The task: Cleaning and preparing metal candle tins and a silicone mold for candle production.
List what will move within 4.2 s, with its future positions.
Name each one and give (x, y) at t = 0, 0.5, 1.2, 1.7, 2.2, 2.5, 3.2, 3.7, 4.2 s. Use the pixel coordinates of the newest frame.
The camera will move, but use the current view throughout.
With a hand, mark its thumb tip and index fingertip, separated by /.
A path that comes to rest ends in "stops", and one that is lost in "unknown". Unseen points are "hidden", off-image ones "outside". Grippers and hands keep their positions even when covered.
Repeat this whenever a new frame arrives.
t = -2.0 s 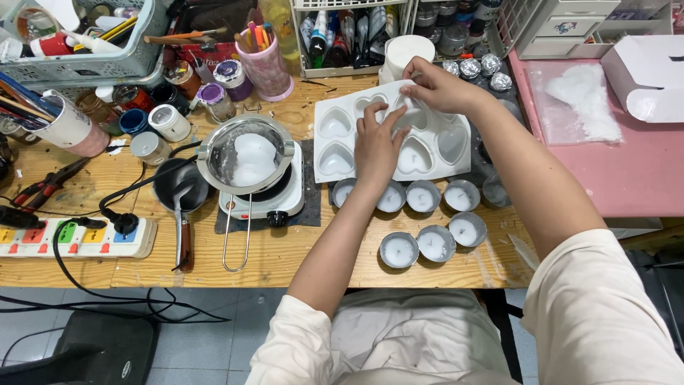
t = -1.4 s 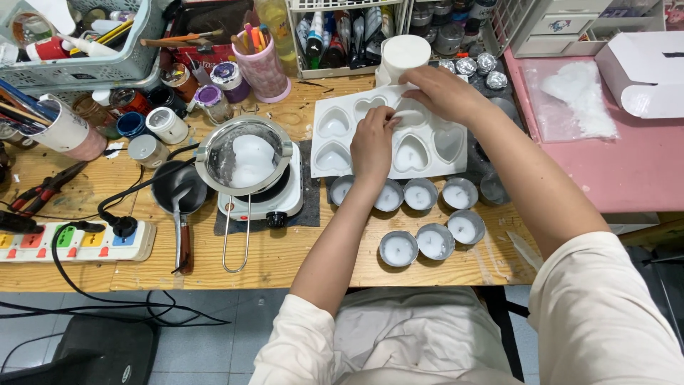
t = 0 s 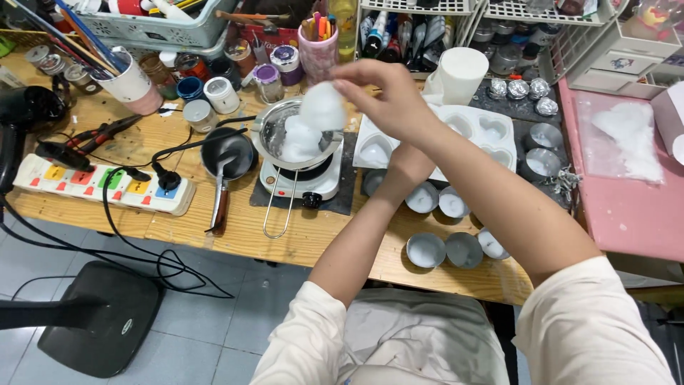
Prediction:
white wax heart: (322, 107) (305, 135) stops
left hand: (442, 144)/(436, 134) (440, 154)/(427, 154) (439, 153)/(426, 153) (465, 185)/(457, 170) (460, 161)/(448, 157) (454, 150)/(443, 147) (460, 163)/(453, 157) (457, 166)/(454, 136) (458, 171)/(460, 129)
right hand: (339, 89)/(337, 78) (491, 114)/(490, 103) (505, 170)/(529, 176) (503, 164)/(515, 155) (481, 165)/(479, 172) (480, 158)/(467, 164) (471, 154)/(482, 142) (473, 154)/(486, 139) (476, 155)/(480, 142)

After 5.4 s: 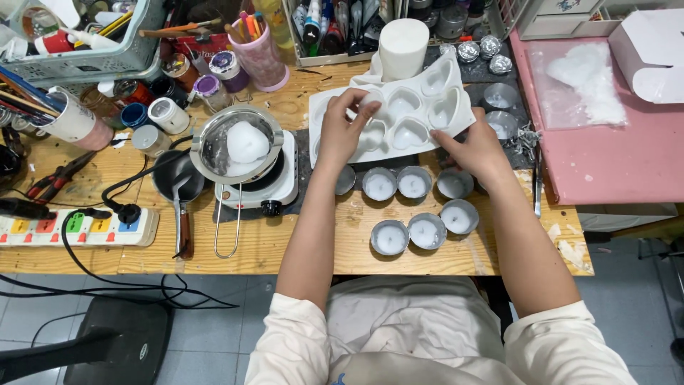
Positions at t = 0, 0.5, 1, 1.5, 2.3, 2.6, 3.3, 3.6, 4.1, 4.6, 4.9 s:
white wax heart: (363, 107) (355, 101) (250, 112) (241, 134) stops
left hand: (380, 105)/(370, 100) (364, 94)/(349, 87) (217, 95)/(212, 89) (366, 117)/(364, 100) (361, 137)/(357, 111) (360, 136)/(354, 106) (362, 123)/(347, 85) (362, 123)/(358, 90) (365, 120)/(364, 93) (362, 115)/(361, 105) (362, 115)/(360, 106)
right hand: (432, 136)/(461, 117) (431, 135)/(461, 116) (430, 133)/(458, 119) (437, 127)/(462, 109) (382, 98)/(378, 91) (377, 94)/(378, 82) (369, 81)/(371, 75) (368, 80)/(369, 74) (369, 80)/(368, 72) (367, 91)/(365, 77) (368, 94)/(366, 78)

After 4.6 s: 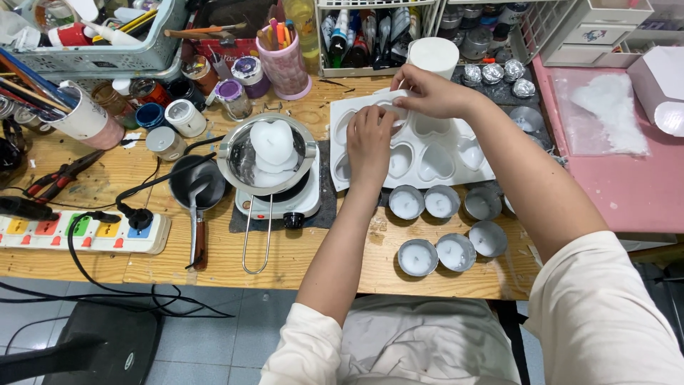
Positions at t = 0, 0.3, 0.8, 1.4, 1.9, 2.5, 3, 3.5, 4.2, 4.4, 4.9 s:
white silicone heart mold: (413, 140) (413, 137) (415, 141) (411, 138) (411, 138) (418, 140) (413, 139) (414, 139) (421, 124) (427, 106) (434, 83)
white wax heart: (391, 111) (393, 113) (393, 117) (375, 105) (297, 97) (278, 150) stops
white wax heart: (400, 161) (400, 161) (400, 161) (400, 161) (400, 161) (400, 161) (400, 161) (400, 161) (405, 136) (413, 118) (428, 91)
dark gray mat: hidden hidden hidden hidden hidden hidden hidden hidden (419, 170) (419, 170) (414, 152)
left hand: (393, 126)/(393, 117) (391, 127)/(391, 118) (391, 124)/(388, 117) (369, 104)/(363, 103) (358, 106)/(361, 96) (380, 119)/(377, 105) (390, 148)/(390, 134) (387, 145)/(377, 126) (373, 114)/(367, 95) (362, 110)/(353, 91) (331, 112)/(336, 95)
right hand: (397, 104)/(395, 89) (396, 106)/(395, 90) (398, 114)/(392, 100) (404, 79)/(392, 88) (299, 81)/(301, 69) (436, 93)/(436, 80) (468, 148)/(473, 137) (419, 145)/(429, 132) (423, 121)/(438, 110) (434, 101)/(449, 89) (451, 73)/(461, 70)

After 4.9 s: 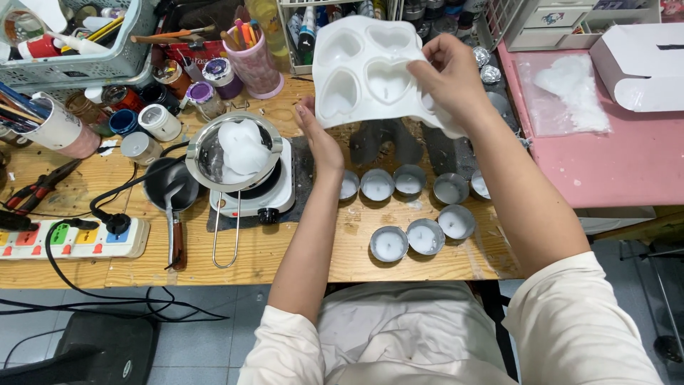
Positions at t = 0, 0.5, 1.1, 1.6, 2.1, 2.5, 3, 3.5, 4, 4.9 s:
white silicone heart mold: (395, 75) (418, 49) (443, 33) (441, 32) (438, 32) (416, 53) (401, 73) (390, 84) stops
white wax heart: (389, 83) (417, 59) (449, 26) (446, 25) (439, 27) (406, 59) (390, 93) (385, 108) (391, 106) (383, 108)
dark gray mat: (383, 144) (384, 135) (397, 114) (411, 111) (386, 120) (388, 147) stops
left hand: (298, 109)/(306, 93) (357, 114)/(347, 110) (372, 91)/(364, 79) (404, 80)/(395, 70) (339, 122)/(329, 113) (374, 134)/(339, 98) (367, 92)/(380, 94) (372, 102)/(361, 101) (371, 104)/(372, 107) (364, 103)/(370, 102)
right hand: (411, 65)/(420, 61) (441, 35)/(451, 28) (482, 8)/outside outside (475, 1)/outside (435, 37)/(447, 30) (412, 81)/(431, 66) (405, 101)/(420, 77) (412, 94)/(413, 83) (409, 104)/(394, 85)

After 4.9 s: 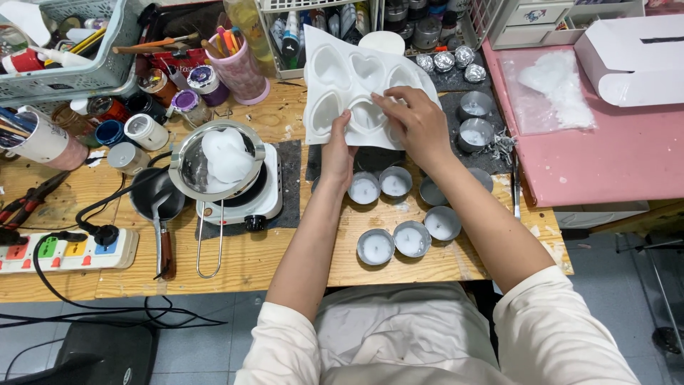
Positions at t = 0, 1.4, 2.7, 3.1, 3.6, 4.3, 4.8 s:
white silicone heart mold: (372, 92) (372, 107) (374, 109) (378, 108) (375, 110) (376, 122) (374, 125)
white wax heart: (367, 117) (398, 97) (226, 158) stops
left hand: (346, 113)/(354, 111) (346, 120)/(340, 114) (355, 126)/(359, 123) (351, 128)/(357, 123) (348, 137)/(344, 128) (314, 157)/(309, 149) (346, 149)/(327, 119)
right hand: (390, 114)/(373, 95) (394, 105)/(403, 86) (335, 79)/(331, 57) (443, 118)/(449, 103) (453, 123)/(452, 98) (453, 123)/(447, 109) (420, 140)/(417, 125)

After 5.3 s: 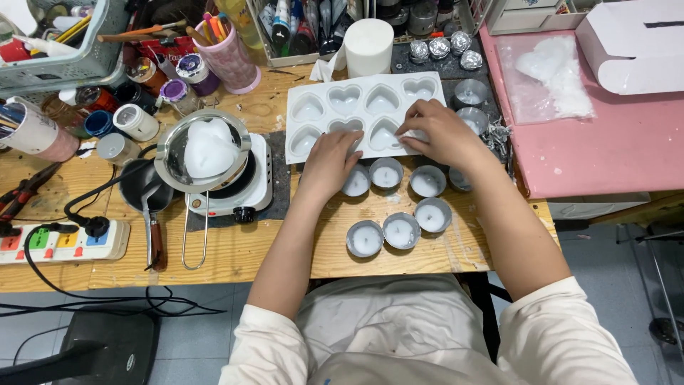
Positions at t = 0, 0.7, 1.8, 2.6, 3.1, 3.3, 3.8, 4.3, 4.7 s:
round metal candle tin: (355, 180) (355, 180) (355, 180) (355, 180) (355, 180) (355, 183) (359, 176) (370, 148) (366, 145)
left hand: (359, 152)/(359, 132) (363, 165)/(357, 162) (324, 145)/(318, 133) (321, 148)/(322, 137) (346, 146)/(340, 136) (347, 147)/(342, 137) (344, 135)/(342, 128) (343, 124)/(368, 137) (343, 124)/(376, 127)
right hand: (402, 144)/(402, 134) (391, 205)/(385, 167) (443, 128)/(444, 111) (405, 157)/(396, 141) (366, 195)/(360, 162) (358, 211)/(343, 172) (357, 199)/(344, 164) (360, 171)/(366, 119) (361, 169)/(373, 117)

